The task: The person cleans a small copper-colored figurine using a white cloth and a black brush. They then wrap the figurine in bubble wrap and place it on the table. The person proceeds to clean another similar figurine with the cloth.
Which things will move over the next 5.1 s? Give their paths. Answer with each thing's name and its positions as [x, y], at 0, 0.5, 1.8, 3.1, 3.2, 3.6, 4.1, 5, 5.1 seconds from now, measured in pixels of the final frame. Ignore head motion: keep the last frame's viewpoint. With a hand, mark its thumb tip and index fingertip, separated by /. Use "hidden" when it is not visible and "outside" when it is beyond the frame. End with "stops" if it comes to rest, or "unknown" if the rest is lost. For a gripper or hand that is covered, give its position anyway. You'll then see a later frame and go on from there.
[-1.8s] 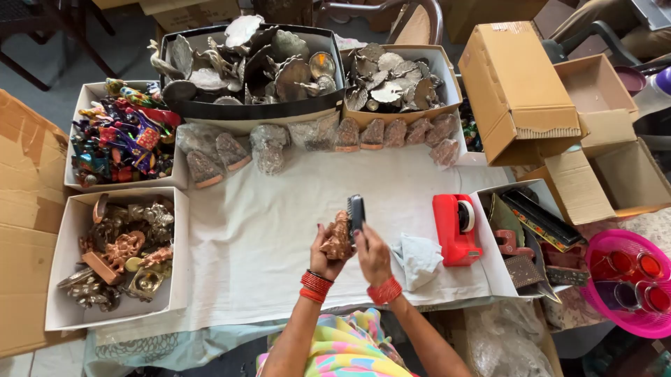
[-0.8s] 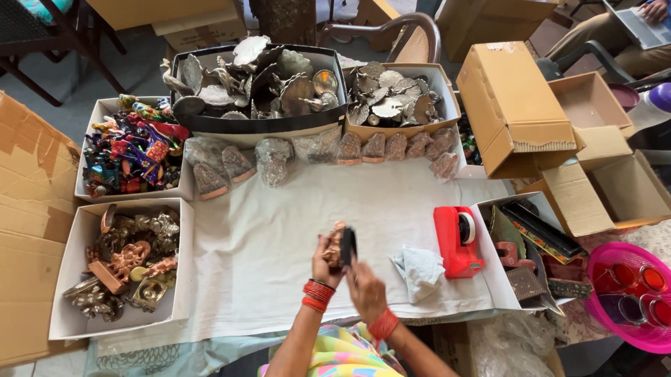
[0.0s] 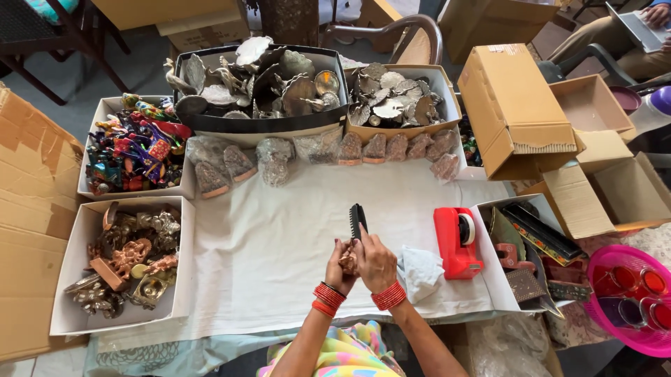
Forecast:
small copper figurine: [348, 261] [346, 263] [365, 251] [340, 246] [344, 251] [343, 261] [342, 258] [340, 251] [342, 251]
black brush: [358, 222] [356, 229] [338, 235] [398, 198] stops
white cloth: [420, 271] [420, 271] [420, 271] [400, 245] [386, 230] [338, 218] [329, 224] [345, 226] [352, 227]
left hand: [336, 240]/[354, 242] [337, 241]/[352, 245] [343, 253]/[360, 252] [328, 233]/[344, 233] [333, 236]/[349, 236] [332, 241]/[352, 244] [320, 241]/[335, 233] [330, 239]/[347, 238] [333, 237]/[346, 234]
right hand: [357, 241]/[361, 222] [356, 251]/[358, 230] [341, 257]/[340, 238] [401, 259]/[404, 237] [383, 240]/[390, 223] [346, 227]/[345, 215] [336, 246]/[331, 225] [342, 245]/[341, 224] [353, 225]/[354, 208]

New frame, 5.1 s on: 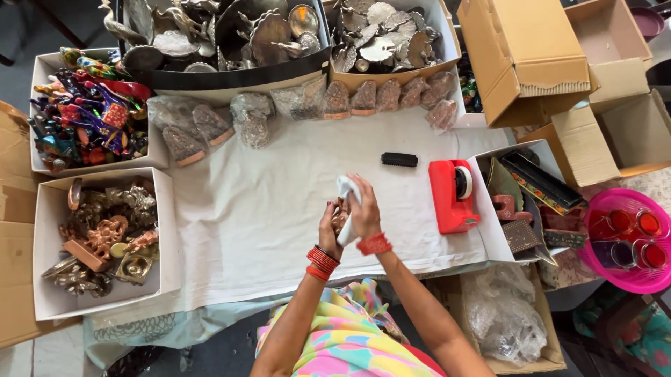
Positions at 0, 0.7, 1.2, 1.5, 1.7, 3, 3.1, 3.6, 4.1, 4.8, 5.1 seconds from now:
small copper figurine: [340, 216] [333, 215] [324, 200] [317, 216] [333, 196] [317, 194] [316, 198] [341, 203] [342, 199] [337, 205] [329, 215]
white cloth: [348, 201] [340, 199] [327, 221] [331, 213] [317, 206] [327, 219] [324, 227] [345, 222] [342, 187] [338, 196] [353, 199]
left hand: [329, 203]/[343, 198] [322, 203]/[336, 201] [300, 203]/[323, 195] [298, 201]/[320, 196] [295, 205]/[327, 194] [313, 203]/[314, 188] [311, 202]/[314, 189] [331, 204]/[314, 196] [338, 202]/[346, 197] [328, 207]/[336, 206] [316, 202]/[329, 192]
right hand: [349, 193]/[350, 174] [340, 193]/[341, 181] [334, 242]/[323, 219] [338, 231]/[330, 202] [321, 230]/[314, 206] [333, 243]/[328, 217] [332, 249]/[324, 226] [361, 209]/[340, 203] [360, 196]/[343, 200] [351, 190]/[341, 183] [369, 187]/[363, 183]

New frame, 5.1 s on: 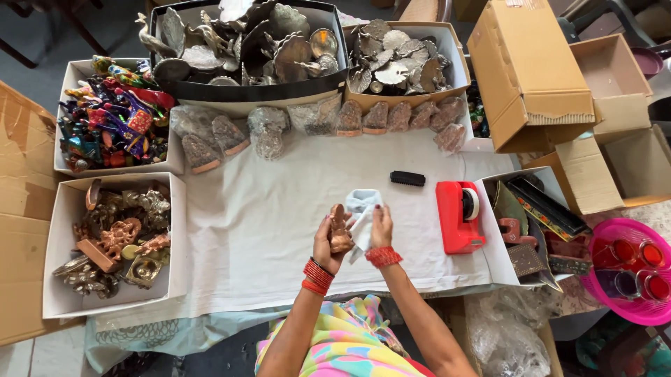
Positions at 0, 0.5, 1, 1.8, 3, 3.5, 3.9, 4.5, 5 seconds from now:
white cloth: [362, 217] [353, 209] [347, 212] [347, 205] [343, 239] [350, 246] [348, 245] [350, 246] [345, 250]
left hand: [327, 216]/[340, 208] [340, 219]/[348, 215] [327, 219]/[335, 212] [333, 228]/[342, 221] [323, 219]/[339, 218] [314, 225]/[332, 218] [313, 221]/[338, 211] [319, 217]/[340, 207] [311, 217]/[338, 207]
right hand: [378, 206]/[372, 202] [357, 220]/[361, 199] [339, 239]/[346, 213] [349, 214]/[356, 192] [340, 244]/[341, 231] [359, 237]/[366, 223] [352, 227]/[354, 221] stops

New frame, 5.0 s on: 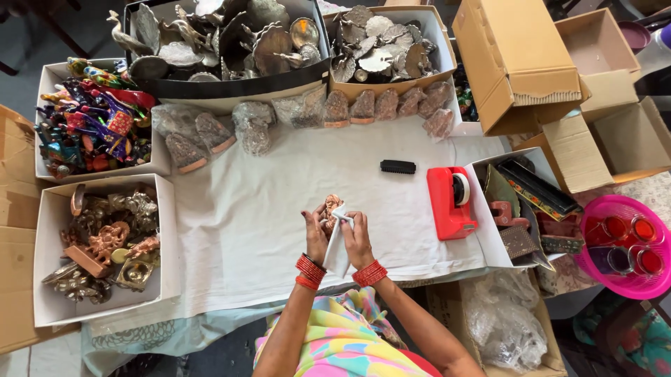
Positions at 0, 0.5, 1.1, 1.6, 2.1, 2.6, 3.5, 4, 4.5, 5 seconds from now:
small copper figurine: [330, 213] [329, 207] [338, 209] [337, 210] [336, 209] [326, 206] [325, 207] [322, 207] [311, 209] [333, 219]
white cloth: [338, 243] [332, 245] [341, 234] [339, 237] [342, 235] [341, 228] [343, 229] [341, 228] [327, 238] [360, 210]
left hand: [301, 212]/[329, 200] [328, 213]/[332, 205] [337, 213]/[337, 203] [332, 212]/[336, 203] [327, 209]/[336, 204] [319, 207]/[327, 203] [318, 207]/[323, 201] [316, 208]/[321, 201] [309, 207]/[307, 198] [322, 209]/[328, 199]
right hand: [345, 222]/[346, 217] [340, 226]/[340, 221] [348, 223]/[351, 214] [349, 222]/[350, 216] [348, 215]/[343, 213] [341, 227]/[341, 217] [343, 234]/[342, 226] [343, 230]/[343, 220] [340, 227]/[339, 214] [372, 203]/[370, 197]

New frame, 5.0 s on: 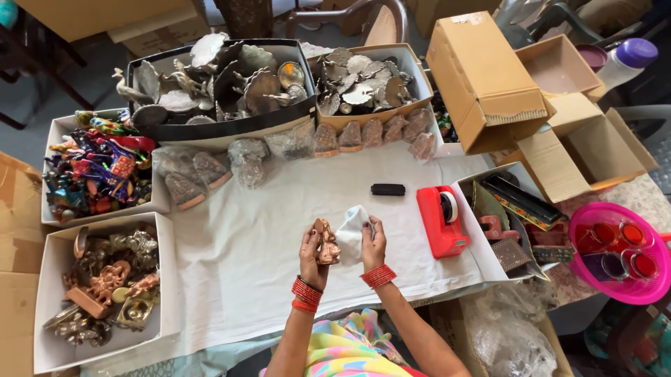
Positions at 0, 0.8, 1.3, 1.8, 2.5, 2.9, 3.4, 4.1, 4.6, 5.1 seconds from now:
small copper figurine: [325, 242] [329, 254] [335, 263] [331, 261] [325, 254] [321, 249] [338, 252] [340, 238] [320, 228] [339, 216]
white cloth: [352, 234] [338, 235] [344, 227] [343, 233] [345, 233] [336, 236] [343, 218] [349, 215] [343, 259] [396, 241]
left hand: [315, 233]/[319, 223] [321, 236]/[324, 225] [334, 242]/[342, 230] [330, 239]/[337, 229] [338, 236]/[344, 232] [320, 224]/[330, 234] [333, 229]/[344, 224] [335, 228]/[342, 225] [310, 219]/[320, 214] [323, 207]/[338, 204]
right hand: [362, 226]/[360, 220] [344, 238]/[335, 223] [349, 218]/[338, 204] [343, 233]/[338, 218] [350, 226]/[348, 209] [347, 244]/[346, 220] [357, 215]/[354, 205] [361, 212]/[360, 206] [354, 259]/[349, 247] [399, 243]/[411, 228]

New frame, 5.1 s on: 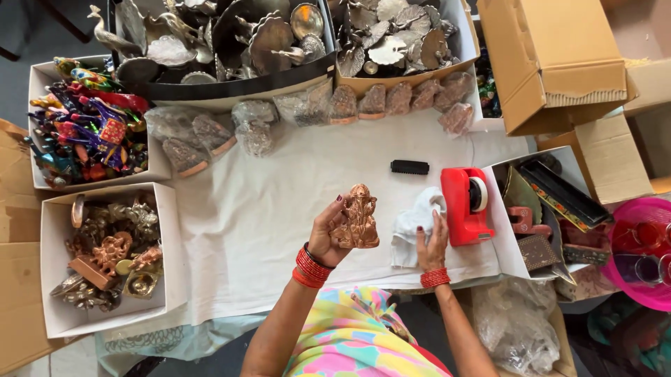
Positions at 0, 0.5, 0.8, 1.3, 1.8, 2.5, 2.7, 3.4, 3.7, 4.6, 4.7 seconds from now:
small copper figurine: [356, 219] [361, 216] [350, 220] [327, 202] [319, 180] [326, 174] [326, 174] [326, 174] [326, 174] hidden hidden
clear bubble wrap piece: hidden hidden hidden hidden hidden [531, 326] [533, 333] [522, 294] [487, 248] [328, 206] [315, 218]
left hand: [339, 199]/[356, 194] [342, 199]/[358, 194] [352, 216]/[349, 208] [337, 210]/[329, 192] [322, 185]/[321, 171] [297, 236]/[299, 221] [293, 241]/[296, 230] [297, 234]/[300, 225] [335, 240]/[335, 225] [312, 199]/[332, 194] [314, 205]/[349, 199]
right hand: [420, 227]/[436, 210] [402, 244]/[418, 221] [404, 247]/[417, 224] [398, 242]/[410, 219] [404, 248]/[421, 227] [492, 294]/[510, 291] [515, 298]/[520, 296] [562, 274]/[575, 277] [548, 240]/[560, 237] [440, 174]/[426, 153] [411, 190]/[384, 168]

